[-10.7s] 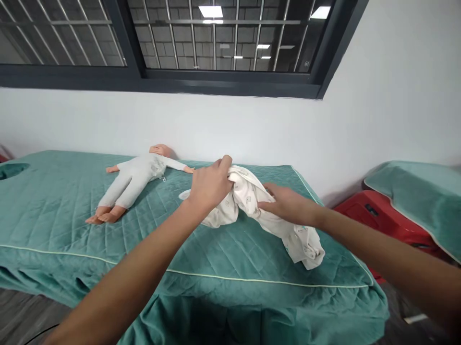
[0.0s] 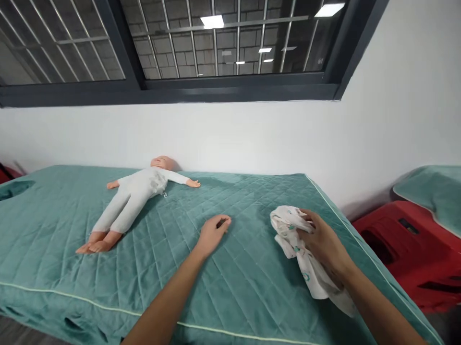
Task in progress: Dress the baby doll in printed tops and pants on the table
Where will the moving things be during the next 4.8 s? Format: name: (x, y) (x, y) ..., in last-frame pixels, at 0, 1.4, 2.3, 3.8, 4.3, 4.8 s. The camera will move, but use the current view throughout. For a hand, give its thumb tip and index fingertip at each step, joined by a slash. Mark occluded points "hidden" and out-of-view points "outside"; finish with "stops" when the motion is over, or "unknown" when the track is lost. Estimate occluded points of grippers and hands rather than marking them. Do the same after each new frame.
white printed baby top: hidden (228, 221) (225, 225) (223, 246) (227, 249) (224, 241)
white printed baby pants: hidden (253, 235) (347, 264) stops
left hand: (231, 220)/(232, 221) (215, 207)/(221, 208) (202, 207)/(204, 204) (181, 210)/(177, 208) (215, 224)/(217, 214) (211, 218)/(203, 203)

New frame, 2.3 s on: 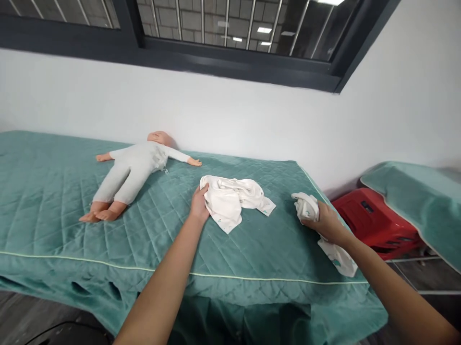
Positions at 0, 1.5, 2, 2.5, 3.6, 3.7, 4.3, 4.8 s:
white printed baby top: (232, 199) (234, 215) (232, 220) (231, 213) (230, 214) (230, 214) (232, 209) (235, 190)
left hand: (211, 182)/(212, 180) (196, 182)/(192, 180) (222, 198)/(222, 190) (219, 192)/(211, 179) (218, 193)/(211, 181) (217, 193)/(211, 181) (220, 188)/(213, 177) (224, 173)/(217, 166)
right hand: (303, 218)/(309, 198) (274, 184)/(266, 178) (237, 201)/(241, 196) (239, 194)/(247, 182) (240, 197)/(246, 191) (241, 197)/(245, 192) (241, 191)/(248, 183) (243, 174)/(249, 168)

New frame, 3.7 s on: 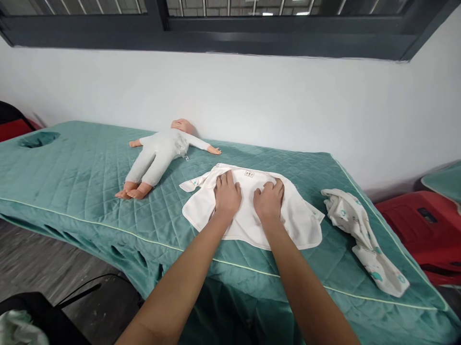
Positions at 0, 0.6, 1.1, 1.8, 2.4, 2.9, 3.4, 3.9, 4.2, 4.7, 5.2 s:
white printed baby top: (249, 206) (250, 201) (255, 182) stops
left hand: (236, 183)/(230, 171) (239, 178)/(232, 167) (244, 163)/(237, 155) (245, 164)/(237, 159) (247, 169)/(238, 163) (248, 173)/(240, 166) (249, 174)/(241, 168) (249, 175)/(242, 168) (251, 176)/(244, 169) (258, 204)/(257, 189) (205, 176)/(203, 164)
right hand: (261, 189)/(265, 184) (262, 183)/(270, 175) (264, 165)/(272, 159) (261, 168)/(270, 163) (256, 175)/(263, 167) (255, 178)/(261, 170) (254, 180)/(260, 172) (254, 180)/(260, 172) (255, 180)/(259, 172) (257, 188)/(259, 179) (256, 222)/(257, 204)

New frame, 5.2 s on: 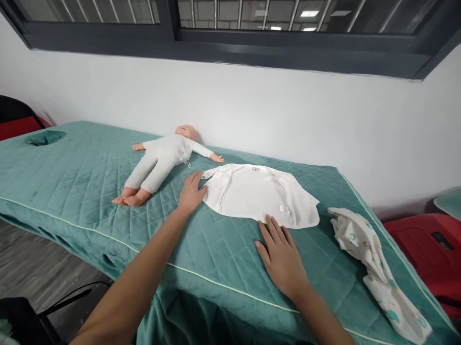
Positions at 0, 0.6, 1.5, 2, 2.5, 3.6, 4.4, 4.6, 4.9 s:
left hand: (205, 185)/(204, 172) (196, 165)/(195, 162) (199, 166)/(198, 167) (197, 166)/(196, 166) (196, 166)/(196, 166) (196, 166)/(197, 166) (241, 178)/(236, 168) (239, 176)/(235, 163) (239, 175)/(240, 162)
right hand: (256, 240)/(258, 219) (258, 241)/(259, 219) (304, 192)/(307, 194) (320, 183)/(325, 185) (322, 180)/(326, 182) (258, 185)/(268, 176) (264, 184)/(272, 174) stops

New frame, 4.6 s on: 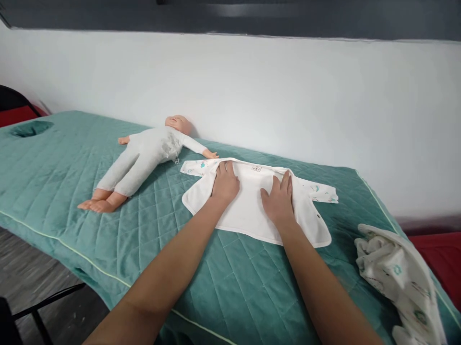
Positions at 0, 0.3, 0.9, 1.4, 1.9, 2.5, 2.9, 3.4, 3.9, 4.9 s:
left hand: (235, 177)/(231, 162) (234, 177)/(236, 161) (237, 178)/(236, 173) (239, 176)/(235, 172) (239, 172)/(233, 167) (238, 170)/(231, 166) (239, 173)/(231, 171) (246, 182)/(232, 172) (248, 200)/(240, 186) (110, 159)/(106, 149)
right hand: (265, 189)/(273, 177) (268, 189)/(274, 179) (267, 190)/(269, 184) (260, 188)/(267, 182) (266, 182)/(281, 178) (268, 183)/(282, 183) (267, 183)/(277, 183) (262, 187)/(275, 180) (255, 201)/(266, 191) (190, 163)/(197, 147)

